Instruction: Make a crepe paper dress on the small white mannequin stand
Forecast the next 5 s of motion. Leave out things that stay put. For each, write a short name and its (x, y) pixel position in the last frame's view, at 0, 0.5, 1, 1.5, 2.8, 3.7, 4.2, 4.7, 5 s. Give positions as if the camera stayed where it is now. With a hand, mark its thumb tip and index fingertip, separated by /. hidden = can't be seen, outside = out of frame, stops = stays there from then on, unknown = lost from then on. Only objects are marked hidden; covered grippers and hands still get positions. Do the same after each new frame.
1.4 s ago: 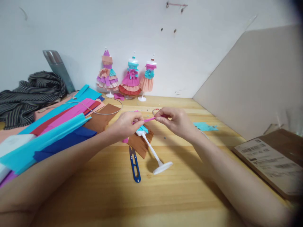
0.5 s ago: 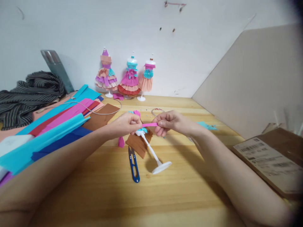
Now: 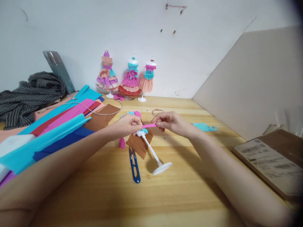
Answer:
pink crepe paper strip: (149, 126) (149, 127) (147, 134) (149, 129) (147, 132) (148, 132) (147, 133) (149, 130) (147, 129)
left hand: (144, 129)/(141, 133) (144, 130)/(141, 133) (142, 130)/(142, 133) (149, 131)/(147, 134) (147, 128)/(140, 134) (148, 133)/(141, 139) (149, 136)/(140, 143) (148, 133)/(146, 136) (144, 125)/(145, 130)
right hand: (154, 126)/(154, 127) (154, 126)/(158, 128) (149, 137)/(151, 139) (149, 131)/(154, 134) (147, 130)/(152, 132) (148, 128)/(143, 131) (151, 132)/(153, 135) (153, 129)/(157, 131) (155, 128)/(160, 131)

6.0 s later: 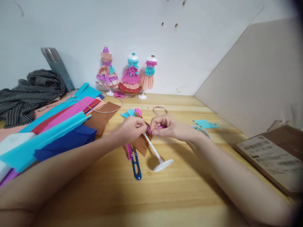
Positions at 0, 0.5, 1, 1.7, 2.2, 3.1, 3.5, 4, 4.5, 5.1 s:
pink crepe paper strip: (149, 131) (147, 127) (156, 124) (151, 125) (150, 126) (149, 124) (148, 128) (146, 127) stops
left hand: (145, 128)/(142, 133) (147, 131)/(148, 134) (145, 125)/(141, 135) (146, 127)/(142, 136) (146, 127)/(143, 135) (147, 130)/(145, 135) (141, 128)/(142, 130) (144, 129)/(146, 129) (145, 127)/(147, 129) (141, 127)/(142, 124)
right hand: (150, 134)/(155, 133) (149, 132)/(152, 132) (148, 126)/(150, 126) (151, 127)/(152, 130) (151, 125)/(152, 127) (155, 122)/(160, 125) (151, 131)/(155, 133) (149, 128)/(152, 130) (149, 124)/(150, 127) (146, 127)/(147, 130)

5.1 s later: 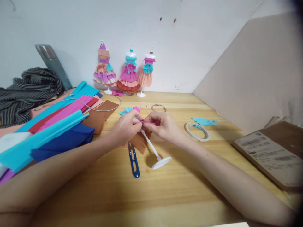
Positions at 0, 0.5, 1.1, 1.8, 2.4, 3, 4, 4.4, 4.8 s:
pink crepe paper strip: (143, 123) (147, 123) (149, 122) (148, 121) (147, 120) (147, 118) (146, 121) stops
left hand: (140, 125)/(141, 122) (147, 124)/(143, 131) (146, 125)/(147, 125) (143, 128)/(146, 121) (138, 120)/(139, 117) (138, 117)/(133, 118) (135, 124)/(137, 124) (133, 127)/(136, 128) (137, 127)/(135, 128)
right hand: (144, 125)/(145, 128) (154, 123)/(155, 125) (156, 122)/(158, 123) (157, 121)/(160, 122) (159, 121)/(162, 121) stops

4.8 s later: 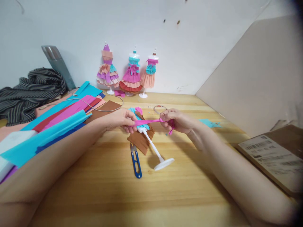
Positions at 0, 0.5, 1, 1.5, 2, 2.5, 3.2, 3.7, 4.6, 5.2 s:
pink crepe paper strip: (150, 122) (149, 121) (149, 120) (150, 118) (150, 114) (150, 118) (150, 116) (150, 117) (150, 118) (151, 114)
left hand: (139, 127)/(138, 128) (137, 126)/(139, 126) (137, 123)/(135, 124) (137, 122)/(133, 120) (134, 112)/(132, 110) (137, 117)/(135, 115) (133, 114)/(133, 111) (138, 118)/(133, 116) (137, 118)/(135, 115) (135, 110)/(135, 111)
right hand: (164, 122)/(167, 122) (164, 121)/(166, 122) (165, 120)/(167, 121) (167, 118)/(171, 118) stops

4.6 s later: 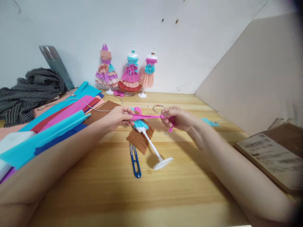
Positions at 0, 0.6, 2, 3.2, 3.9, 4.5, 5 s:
pink crepe paper strip: (149, 117) (150, 114) (149, 119) (150, 118) (152, 120) (153, 120) (153, 122)
left hand: (136, 118)/(134, 115) (133, 110)/(134, 111) (140, 123)/(147, 121) (136, 116)/(136, 115) (137, 121)/(140, 122) (140, 122)/(140, 124) (148, 124)/(143, 131)
right hand: (165, 118)/(169, 118) (165, 117)/(169, 117) (160, 121)/(163, 121) (161, 120)/(165, 119) (165, 121)/(167, 120) (163, 121)/(165, 121) (160, 123)/(164, 124)

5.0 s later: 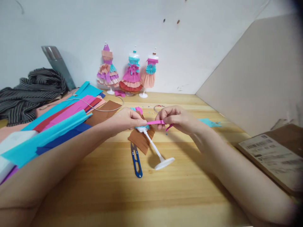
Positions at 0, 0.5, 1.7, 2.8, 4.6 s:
pink crepe paper strip: (155, 122) (152, 126) (148, 122) (137, 119) hidden
white mannequin stand with blue, pink and brown paper dress: (145, 132) (145, 132) (145, 132) (145, 132) (180, 130)
left hand: (149, 124)/(144, 131) (142, 127)/(142, 130) (146, 123)/(144, 128) (135, 125)/(129, 125) (158, 129)/(150, 142)
right hand: (161, 123)/(165, 124) (159, 126)/(163, 126) (151, 122)/(155, 126) (143, 119)/(147, 122) unknown

